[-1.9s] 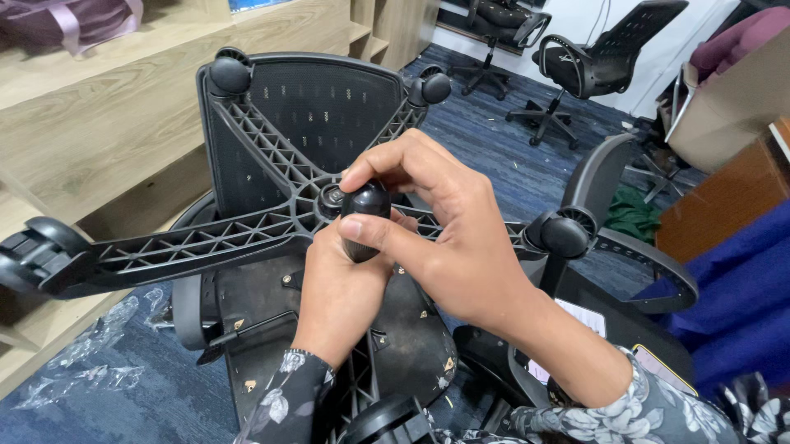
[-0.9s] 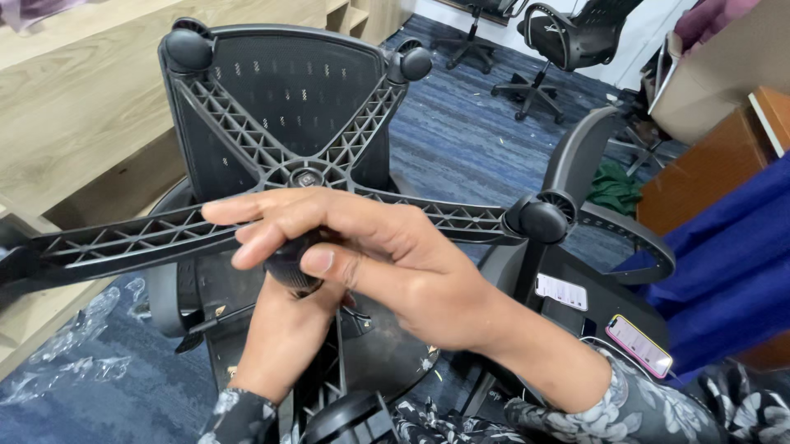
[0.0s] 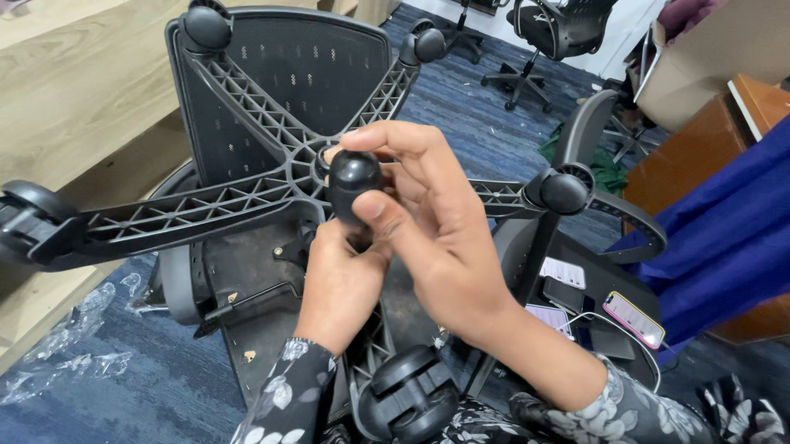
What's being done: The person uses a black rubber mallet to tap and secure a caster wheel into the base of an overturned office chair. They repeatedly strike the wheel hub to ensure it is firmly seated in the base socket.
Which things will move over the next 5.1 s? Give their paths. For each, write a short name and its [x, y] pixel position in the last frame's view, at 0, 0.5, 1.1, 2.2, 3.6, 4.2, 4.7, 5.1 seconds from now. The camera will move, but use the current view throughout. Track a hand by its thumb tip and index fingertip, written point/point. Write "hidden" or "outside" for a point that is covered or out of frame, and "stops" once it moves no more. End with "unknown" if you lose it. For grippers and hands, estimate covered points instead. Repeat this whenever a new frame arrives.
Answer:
black-handled screwdriver: [354, 195] [357, 190] [350, 186] [328, 179] [345, 186] [392, 192] [364, 180] [370, 212]
left hand: [389, 241]/[392, 237] [387, 223]/[378, 245] [391, 225]/[388, 233] [375, 213]/[378, 220] [401, 223]/[399, 251] [375, 231]/[377, 198] [378, 231]/[349, 208] [397, 253]/[394, 244]
right hand: [359, 199]/[353, 152] [343, 183]/[340, 140] [335, 174]/[327, 132] [331, 155]/[300, 135] [331, 103]/[320, 122] [372, 70]/[354, 116] [320, 136]/[305, 102] [292, 117]/[360, 171]

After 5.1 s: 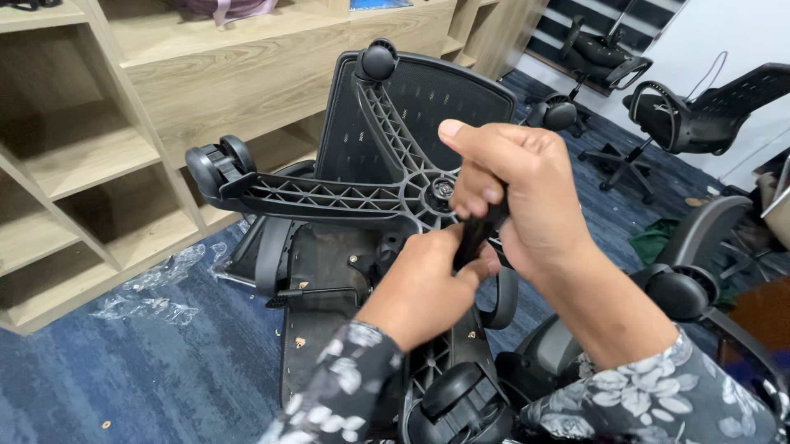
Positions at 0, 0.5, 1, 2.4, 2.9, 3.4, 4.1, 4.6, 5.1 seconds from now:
black-handled screwdriver: [481, 224] [474, 211] [474, 207] [463, 232] [451, 192] [458, 234] [475, 196] [456, 236] [469, 219]
left hand: [487, 269]/[483, 263] [495, 228]/[487, 219] [511, 228]/[482, 206] [469, 272]/[474, 251] [470, 231]/[469, 232] [458, 282]/[453, 283] [484, 241]/[469, 224] [470, 273]/[482, 267] [476, 268]/[477, 253]
right hand: [459, 134]/[497, 185] [480, 106]/[470, 188] [435, 133]/[485, 163] [422, 204]/[495, 191] [427, 168]/[439, 161] [414, 177]/[451, 234] [432, 167]/[477, 173] [435, 184]/[507, 197] [413, 197]/[464, 185]

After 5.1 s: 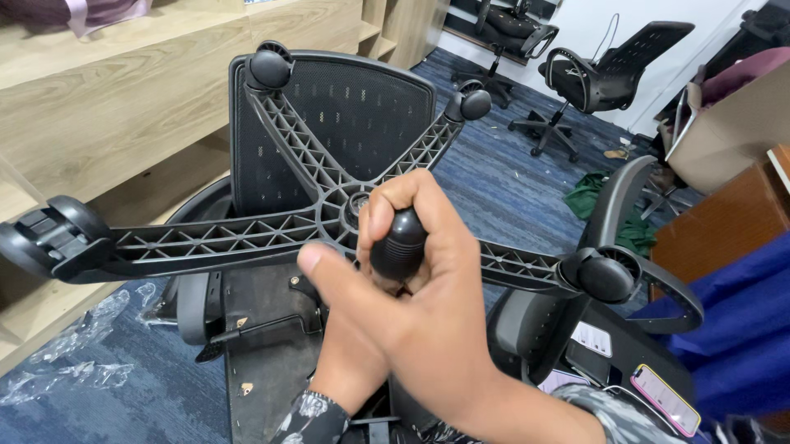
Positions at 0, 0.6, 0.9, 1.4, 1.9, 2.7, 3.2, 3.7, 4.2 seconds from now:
black-handled screwdriver: [397, 253] [393, 271] [388, 230] [385, 207] [420, 265] [403, 256] [393, 246] [392, 267] [390, 234]
left hand: [421, 292]/[419, 277] [407, 306]/[420, 303] [407, 279]/[396, 288] [414, 270]/[401, 284] [432, 320]/[461, 295] [415, 293]/[423, 284] [407, 295]/[404, 302] [416, 298]/[423, 282] [408, 285]/[401, 282]
right hand: [314, 260]/[372, 235] [341, 181]/[395, 252] [349, 184]/[346, 154] [319, 209]/[346, 188] [378, 241]/[429, 240] [348, 192]/[416, 207] [396, 161]/[403, 189] [321, 236]/[382, 237] [348, 217]/[383, 186]

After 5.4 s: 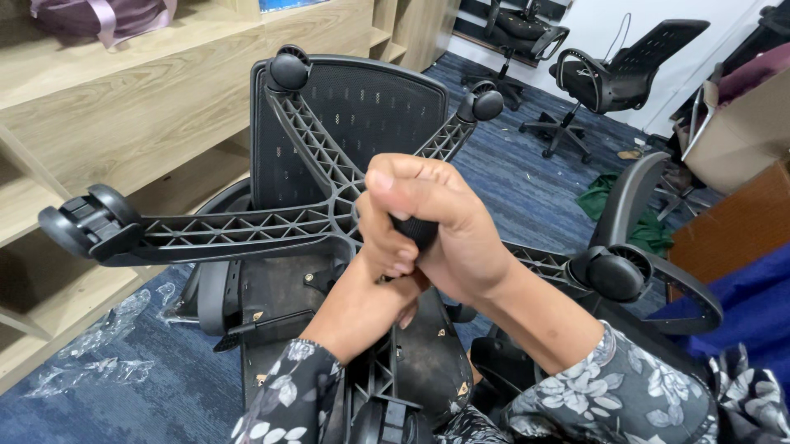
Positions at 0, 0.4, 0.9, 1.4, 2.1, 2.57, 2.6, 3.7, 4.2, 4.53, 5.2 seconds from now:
black-handled screwdriver: [415, 234] [405, 233] [415, 238] [399, 234] [419, 254] [409, 238] [409, 239] [408, 253] [390, 237] [389, 232] [404, 222]
left hand: [414, 281]/[418, 268] [421, 271]/[420, 265] [422, 287]/[426, 264] [419, 288]/[429, 296] [425, 298]/[435, 312] [419, 286]/[427, 299] [419, 286]/[426, 297] [407, 304]/[387, 292] [384, 298]/[373, 298] [382, 294]/[380, 284] [394, 298]/[384, 296]
right hand: [379, 176]/[404, 216] [364, 170]/[381, 191] [393, 163]/[410, 207] [375, 160]/[375, 194] [387, 188]/[446, 233] [412, 173]/[409, 187] [413, 179]/[411, 187] [382, 179]/[418, 228] [350, 195]/[393, 163] [379, 198]/[381, 164] [392, 178]/[377, 143]

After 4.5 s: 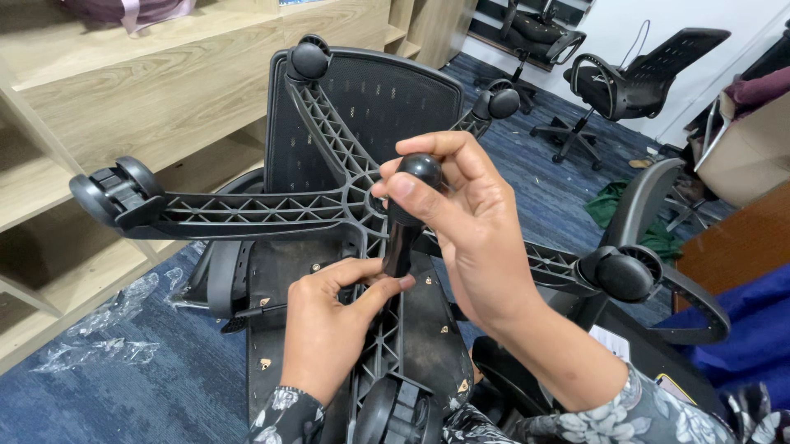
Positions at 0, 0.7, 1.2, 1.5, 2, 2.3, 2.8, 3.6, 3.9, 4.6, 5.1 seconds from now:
black-handled screwdriver: [406, 220] [421, 212] [422, 225] [420, 219] [437, 224] [432, 215] [426, 228] [410, 226] [436, 237] [404, 213] [421, 223]
left hand: [394, 282]/[392, 272] [405, 287]/[394, 285] [415, 295]/[388, 296] [392, 308]/[404, 287] [402, 305]/[388, 294] [397, 298]/[402, 278] [392, 301]/[387, 295] [387, 294]/[393, 296] [404, 298]/[390, 301] [408, 257]/[399, 210] [437, 259]/[404, 240]
right hand: [402, 183]/[405, 151] [415, 164]/[401, 132] [421, 194]/[412, 139] [457, 180]/[435, 149] [444, 199]/[438, 156] [459, 189]/[452, 139] [431, 202]/[437, 180] [422, 200]/[395, 166] [429, 183]/[440, 130] [424, 202]/[421, 155] [457, 199]/[421, 172]

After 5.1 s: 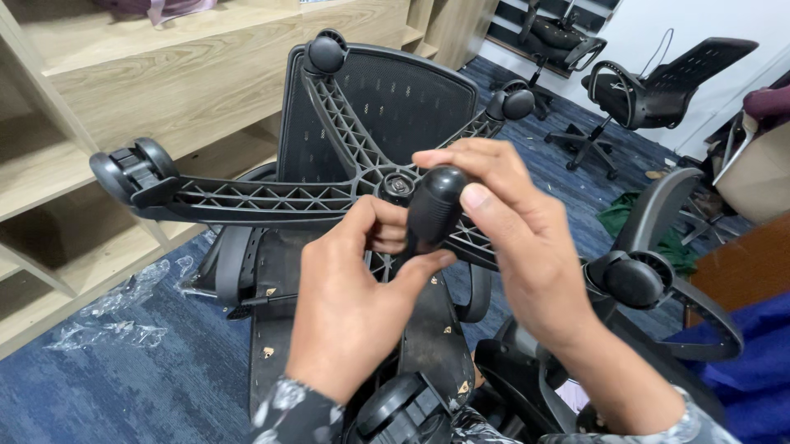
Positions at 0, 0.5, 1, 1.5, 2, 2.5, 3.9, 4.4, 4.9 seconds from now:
black-handled screwdriver: [431, 217] [441, 199] [429, 197] [428, 191] [426, 193] [433, 198] [433, 208] [437, 213] [427, 212]
left hand: [446, 255]/[413, 234] [474, 237]/[434, 125] [466, 223]/[419, 178] [450, 220]/[426, 77] [452, 211]/[414, 111] [435, 231]/[421, 152] [429, 276]/[413, 232] [450, 273]/[428, 229] [435, 280]/[416, 231]
right hand: [470, 193]/[433, 164] [469, 194]/[456, 147] [467, 189]/[465, 133] [453, 187]/[425, 134] [440, 197]/[446, 139] [464, 188]/[430, 142] [470, 189]/[457, 143] [462, 204]/[453, 155] [467, 195]/[448, 149]

